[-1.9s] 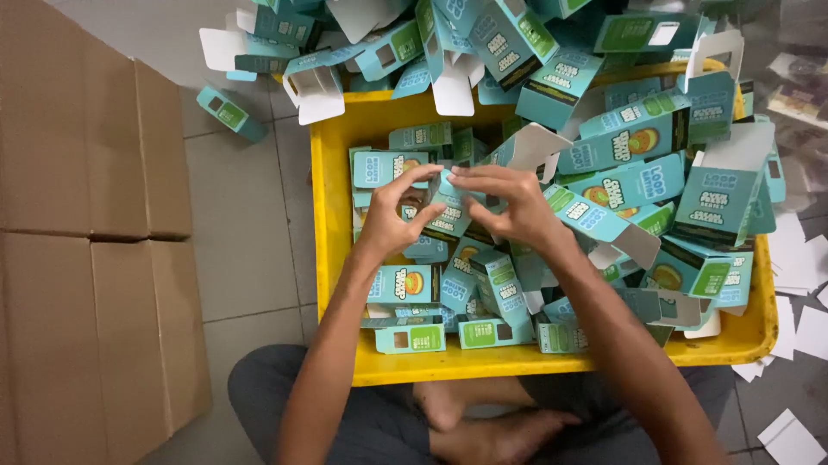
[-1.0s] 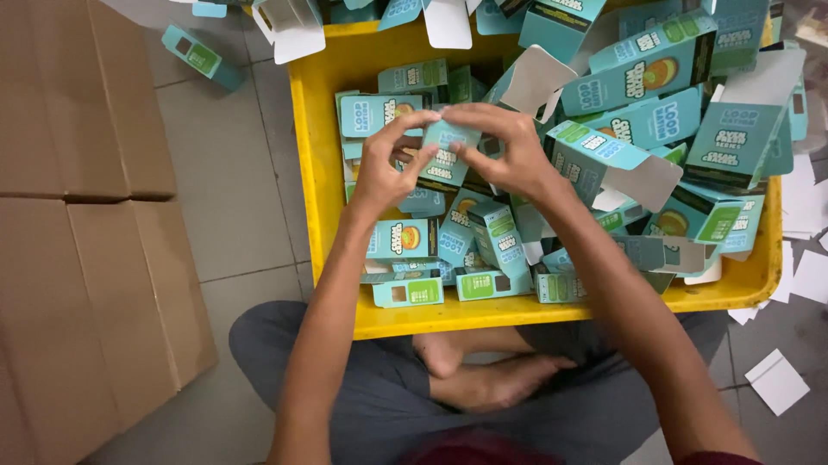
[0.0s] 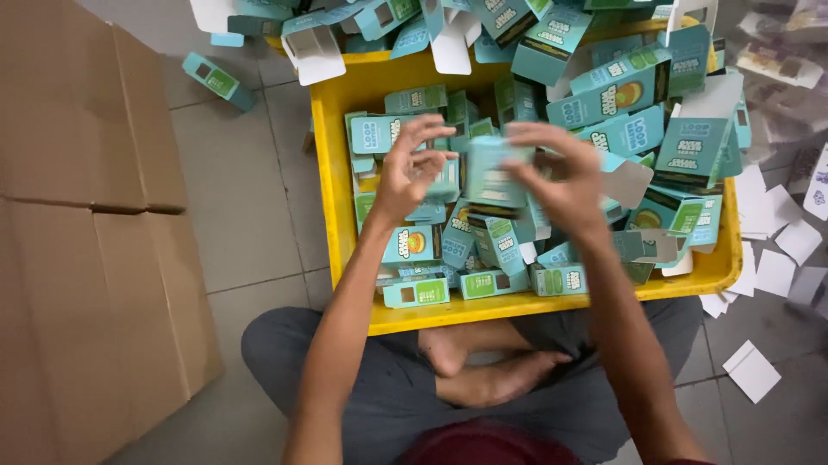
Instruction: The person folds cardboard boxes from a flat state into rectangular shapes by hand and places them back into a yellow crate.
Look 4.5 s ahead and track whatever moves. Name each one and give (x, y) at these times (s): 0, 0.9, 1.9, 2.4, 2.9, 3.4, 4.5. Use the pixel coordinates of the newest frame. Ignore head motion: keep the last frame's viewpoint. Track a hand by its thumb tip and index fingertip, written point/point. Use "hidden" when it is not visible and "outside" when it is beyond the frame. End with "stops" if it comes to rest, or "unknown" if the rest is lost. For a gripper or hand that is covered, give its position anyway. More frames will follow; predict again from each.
teal cracker box: (497, 174) (436, 171) (669, 186) stops
teal cracker box: (608, 174) (608, 174) (586, 183) (587, 190) (535, 197) (498, 209) (517, 205)
left hand: (449, 151)/(444, 116) (444, 169)/(409, 141) (563, 223)/(564, 162) (565, 221)/(572, 166) (494, 201)/(517, 160) (469, 209)/(487, 168) (490, 213)/(510, 195)
right hand: (498, 158)/(504, 139) (551, 269)/(550, 270) (551, 269)/(549, 268) (553, 271)/(550, 269) (550, 273)/(552, 268) (513, 238)/(516, 192) (544, 203)/(538, 180)

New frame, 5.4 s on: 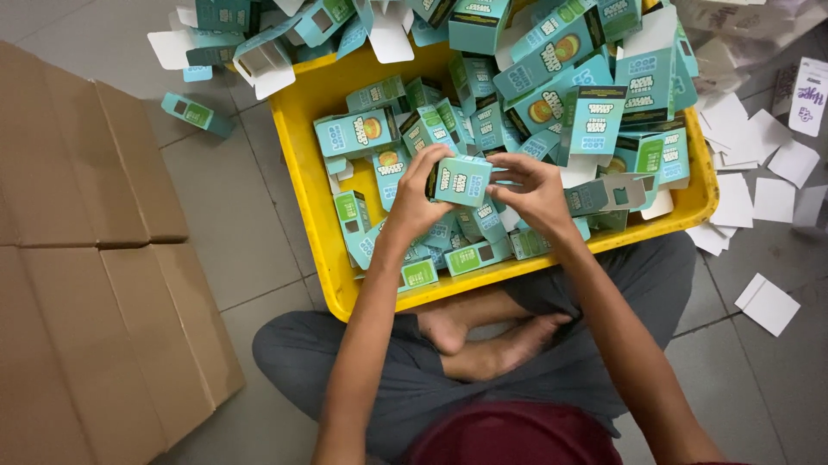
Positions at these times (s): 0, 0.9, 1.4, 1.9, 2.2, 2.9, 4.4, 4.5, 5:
teal cracker box: (462, 180) (472, 168) (614, 136) stops
teal cracker box: (389, 177) (389, 177) (389, 177) (369, 172) (371, 182) (389, 172) (410, 159) (412, 165) (420, 178)
left hand: (464, 198)/(457, 152) (476, 204)/(431, 123) (444, 144)/(448, 127) (389, 182)/(367, 183) (364, 180)/(360, 178) (369, 159)/(369, 160) (388, 144)/(366, 98) (391, 146)/(377, 100) (402, 153)/(398, 125)
right hand: (487, 190)/(489, 155) (530, 174)/(535, 139) (647, 236)/(688, 201) (419, 213)/(412, 209) (405, 164)/(394, 153) (399, 158)/(410, 109) (413, 136)/(414, 89) (417, 133)/(412, 109) (427, 131)/(430, 104)

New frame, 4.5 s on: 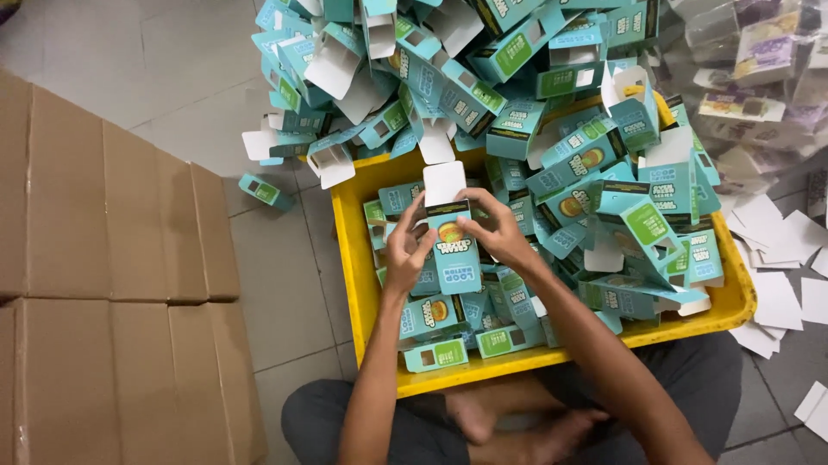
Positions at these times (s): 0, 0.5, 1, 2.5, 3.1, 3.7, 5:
teal cracker box: (454, 245) (461, 257) (445, 254) (440, 229) (513, 187) hidden hidden
left hand: (437, 229)/(425, 192) (445, 235)/(442, 211) (440, 230)/(426, 199) (438, 221)/(421, 199) (391, 202)/(394, 190) (391, 234)/(391, 244) (400, 241)/(392, 258)
right hand: (458, 218)/(454, 198) (467, 217)/(470, 195) (459, 227)/(451, 211) (448, 221)/(448, 200) (550, 141)/(486, 138) (435, 277)/(426, 262) (431, 229)/(447, 228)

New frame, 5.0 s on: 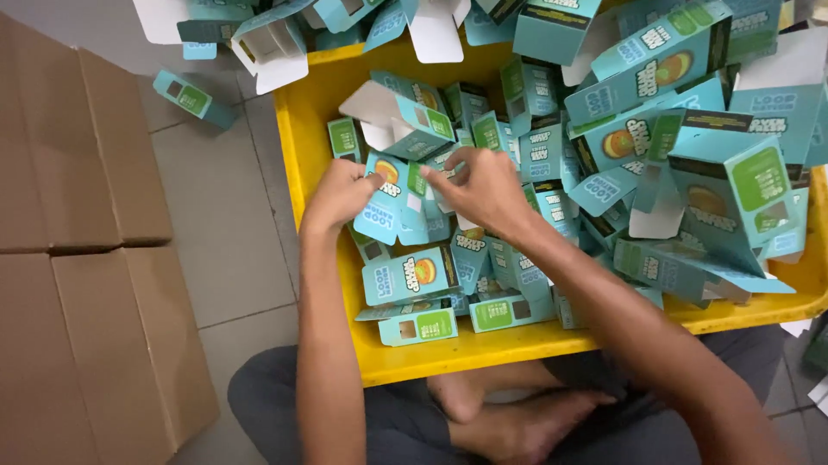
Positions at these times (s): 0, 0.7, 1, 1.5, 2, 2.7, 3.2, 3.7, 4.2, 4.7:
teal cracker box: (392, 198) (406, 208) (426, 199) (457, 178) (451, 161) (470, 140) (474, 157) (485, 147) (488, 187) (489, 203)
left hand: (379, 183)/(368, 206) (396, 195)/(347, 220) (416, 192)/(424, 109) (463, 157)/(475, 161) (498, 172)/(453, 141) (486, 154)/(462, 125) (479, 156)/(457, 140) (475, 134)/(442, 68) (478, 155)/(481, 102) (459, 133)/(470, 161)
right hand: (424, 173)/(445, 173) (428, 176)/(426, 141) (431, 161)/(430, 109) (470, 144)/(457, 106) (469, 143)/(486, 138) (473, 147)/(508, 75) (475, 150)/(503, 87) (486, 135)/(515, 76) (519, 125)/(498, 145) (513, 134)/(525, 85)

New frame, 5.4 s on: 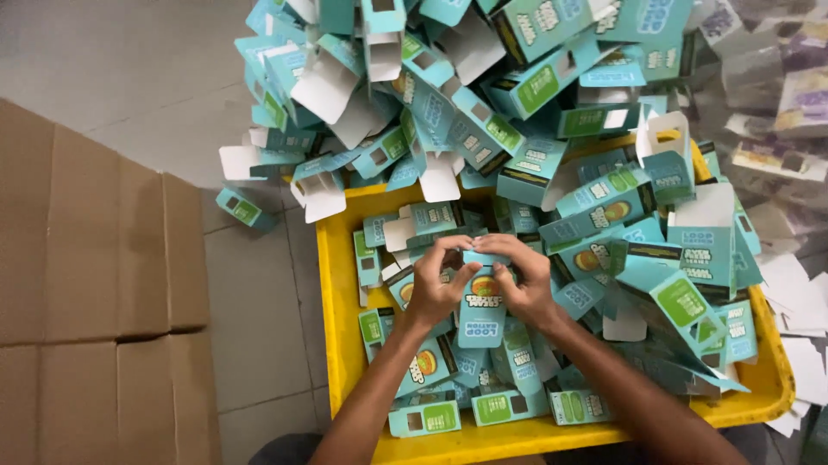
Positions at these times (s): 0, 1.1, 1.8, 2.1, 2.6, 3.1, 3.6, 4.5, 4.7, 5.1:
teal cracker box: (483, 298) (465, 294) (456, 292) (455, 278) (455, 283) (452, 278) (461, 273) (716, 292) (751, 354) (751, 354)
left hand: (483, 262)/(470, 246) (478, 271)/(472, 235) (472, 268)/(467, 237) (462, 246)/(453, 222) (461, 244)/(452, 226) (445, 229)/(446, 221) (401, 213)/(418, 209) (407, 276)/(405, 278) (413, 279)/(407, 276) (407, 284)/(403, 270)
right hand: (494, 257)/(477, 250) (497, 247)/(479, 241) (480, 249)/(471, 241) (473, 256)/(474, 218) (469, 255)/(468, 228) (475, 246)/(474, 217) (481, 238)/(482, 212) (683, 168)/(685, 174) (717, 184)/(729, 183) (505, 379)/(497, 373)

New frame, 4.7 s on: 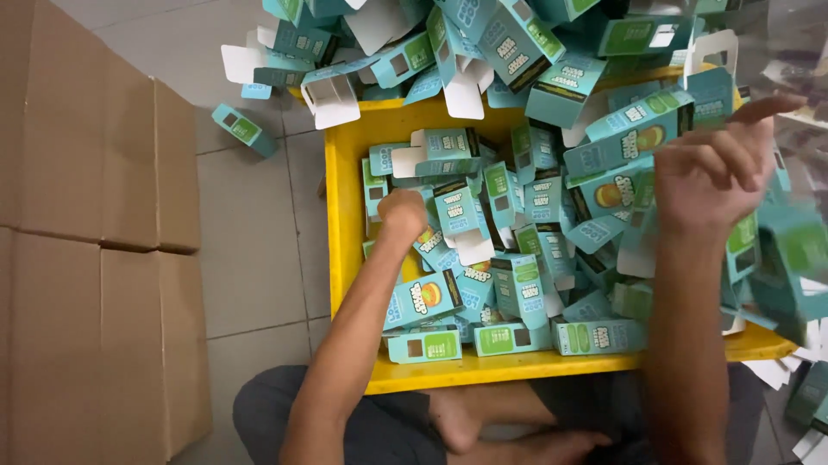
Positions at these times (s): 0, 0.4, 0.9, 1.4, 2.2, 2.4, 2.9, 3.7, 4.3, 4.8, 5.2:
teal cracker box: (431, 243) (429, 242) (433, 236) (397, 221) (443, 208) (432, 198) (437, 204) (452, 203) (460, 177) (482, 173) (485, 162)
left hand: (415, 223)/(409, 220) (410, 226)/(405, 212) (414, 210)/(413, 197) (411, 194)/(400, 183) (444, 172)/(431, 182) (438, 162)/(427, 173) (443, 169)/(432, 140) (453, 201)/(472, 151) (492, 159)/(450, 143) (481, 181)/(469, 154) (471, 169)/(454, 106)
right hand: (768, 123)/(795, 109) (515, 314)/(506, 309) (551, 305)/(549, 308) (527, 306)/(541, 321) (532, 313)/(536, 334) (539, 303)/(539, 323) (441, 198)/(439, 136) (447, 203)/(469, 168) (472, 170)/(480, 150) (497, 155)/(499, 134) (511, 153)/(528, 108)

